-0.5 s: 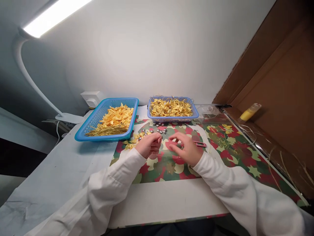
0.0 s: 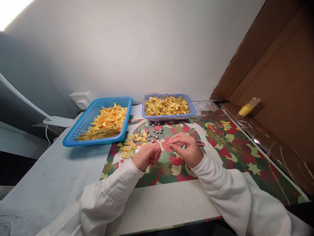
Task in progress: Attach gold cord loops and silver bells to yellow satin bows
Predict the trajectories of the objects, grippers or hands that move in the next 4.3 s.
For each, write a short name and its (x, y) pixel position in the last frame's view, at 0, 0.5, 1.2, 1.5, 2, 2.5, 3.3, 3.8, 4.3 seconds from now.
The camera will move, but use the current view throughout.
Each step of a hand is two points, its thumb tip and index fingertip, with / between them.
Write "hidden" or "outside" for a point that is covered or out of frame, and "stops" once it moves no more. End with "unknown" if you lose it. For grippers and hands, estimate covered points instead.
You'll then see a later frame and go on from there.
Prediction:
thin gold thread with needle: (167, 161) (169, 154) (169, 163) (167, 162) (166, 160) (167, 161) (165, 162) (166, 159) (163, 154)
left hand: (162, 147)/(153, 155) (166, 152)/(161, 167) (170, 159)/(170, 164) (166, 155)/(165, 164) (163, 154)/(161, 165) (166, 159)/(161, 169) (161, 149)/(159, 160) (160, 148)/(162, 156) (163, 149)/(161, 150)
right hand: (168, 145)/(169, 148) (175, 146)/(175, 150) (169, 155)/(168, 155) (167, 158)/(170, 161) (170, 156)/(170, 159) (168, 158)/(169, 162) (168, 160)/(169, 163) (171, 157)/(169, 154) (162, 157)/(162, 159)

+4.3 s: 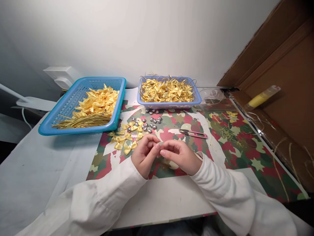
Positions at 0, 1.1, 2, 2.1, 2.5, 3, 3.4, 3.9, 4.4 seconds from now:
left hand: (161, 144)/(158, 144) (153, 137)/(150, 139) (151, 136)/(146, 137) (151, 136)/(146, 137) (150, 135)/(144, 135) (149, 136)/(141, 135) (149, 137)/(141, 138) (148, 135)/(144, 136) (148, 135)/(144, 135)
right hand: (159, 152)/(159, 154) (164, 154)/(164, 159) (167, 155)/(166, 159) (167, 155)/(166, 159) (168, 155)/(166, 159) (171, 153)/(172, 158) (182, 149)/(184, 157) (161, 178)/(155, 188) (153, 186)/(140, 185)

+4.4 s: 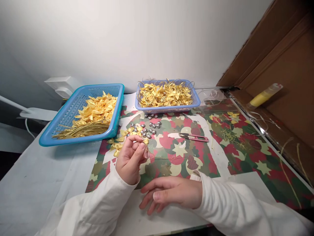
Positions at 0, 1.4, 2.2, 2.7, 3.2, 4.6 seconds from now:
thin gold thread with needle: (157, 158) (169, 163) (159, 172) (181, 161) (176, 181) (175, 187)
yellow satin bow: (129, 155) (129, 155) (129, 155) (129, 155) (138, 152) (159, 155)
left hand: (146, 143)/(142, 142) (156, 173)/(161, 176) (179, 231)/outside (164, 189)/(171, 177) (135, 153)/(135, 158) (159, 156)/(156, 155)
right hand: (151, 198)/(140, 194) (175, 151)/(162, 151) (162, 166)/(151, 176) (205, 124)/(201, 134) (187, 140)/(182, 142) (173, 152)/(171, 156)

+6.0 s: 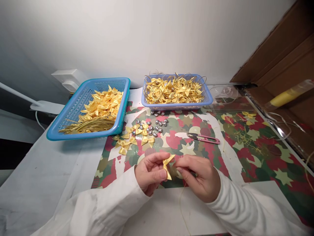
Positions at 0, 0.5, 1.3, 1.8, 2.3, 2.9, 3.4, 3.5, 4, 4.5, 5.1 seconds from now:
yellow satin bow: (167, 166) (169, 167) (166, 167) (167, 170) (170, 166) (171, 160) (171, 159) (171, 159) (169, 156) (168, 160) (169, 161)
left hand: (166, 175)/(166, 156) (168, 176)/(168, 158) (168, 170)/(168, 157) (167, 173)/(168, 159) (171, 169)/(170, 157) (172, 162)/(171, 152) (173, 161)/(171, 151) (173, 162)/(172, 151) (168, 159)/(166, 151) (168, 163)/(168, 153) (169, 166)/(170, 154)
right hand: (180, 167)/(176, 174) (180, 168)/(175, 175) (178, 169)/(173, 175) (179, 170)/(172, 174) (177, 164)/(170, 171) (176, 159)/(172, 166) (174, 159)/(170, 165) (174, 159)/(169, 165) (176, 159)/(174, 166) (179, 163)/(176, 172) (180, 165)/(175, 173)

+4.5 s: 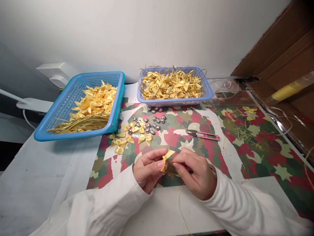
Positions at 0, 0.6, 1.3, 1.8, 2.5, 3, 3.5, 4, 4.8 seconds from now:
thin gold thread with needle: (180, 199) (179, 200) (179, 203) (180, 201) (180, 206) (212, 155) (191, 161) (178, 165) (175, 173)
yellow satin bow: (166, 159) (167, 161) (170, 168) (170, 165) (169, 170) (166, 166) (163, 160) (162, 167) (162, 167)
small silver bell: hidden hidden hidden hidden hidden hidden hidden (163, 139) (166, 149)
left hand: (166, 163)/(166, 151) (167, 166)/(168, 153) (172, 171)/(169, 158) (172, 167)/(170, 152) (175, 168)/(178, 154) (167, 165)/(175, 153) (157, 152)/(166, 141) (161, 139)/(161, 137) (167, 149)/(162, 146)
right hand: (178, 163)/(174, 172) (178, 164)/(174, 173) (174, 168)/(172, 177) (178, 160)/(171, 157) (175, 160)/(171, 163) (277, 142)/(276, 151) unknown

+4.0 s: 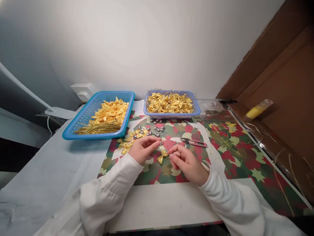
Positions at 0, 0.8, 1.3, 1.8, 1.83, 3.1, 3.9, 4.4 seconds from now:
thin gold thread with needle: (173, 161) (170, 166) (169, 167) (168, 168) (168, 168) (180, 156) (177, 170) (175, 169)
yellow satin bow: (163, 156) (163, 156) (163, 156) (163, 156) (163, 156) (163, 155) (170, 155) (169, 155)
small silver bell: (162, 142) (165, 148) (168, 155) hidden hidden (168, 159) (176, 161) hidden
left hand: (161, 141)/(160, 141) (165, 147)/(161, 147) (167, 157)/(164, 148) (167, 155)/(167, 158) (166, 155)/(167, 158) (164, 159)/(159, 156) (166, 155)/(164, 161) (168, 157)/(164, 159)
right hand: (169, 154)/(169, 156) (167, 156)/(170, 161) (168, 155)/(172, 160) (167, 160)/(164, 158) (167, 160)/(164, 158) (205, 146)/(199, 150) (176, 149)/(169, 155) (175, 158)/(183, 172)

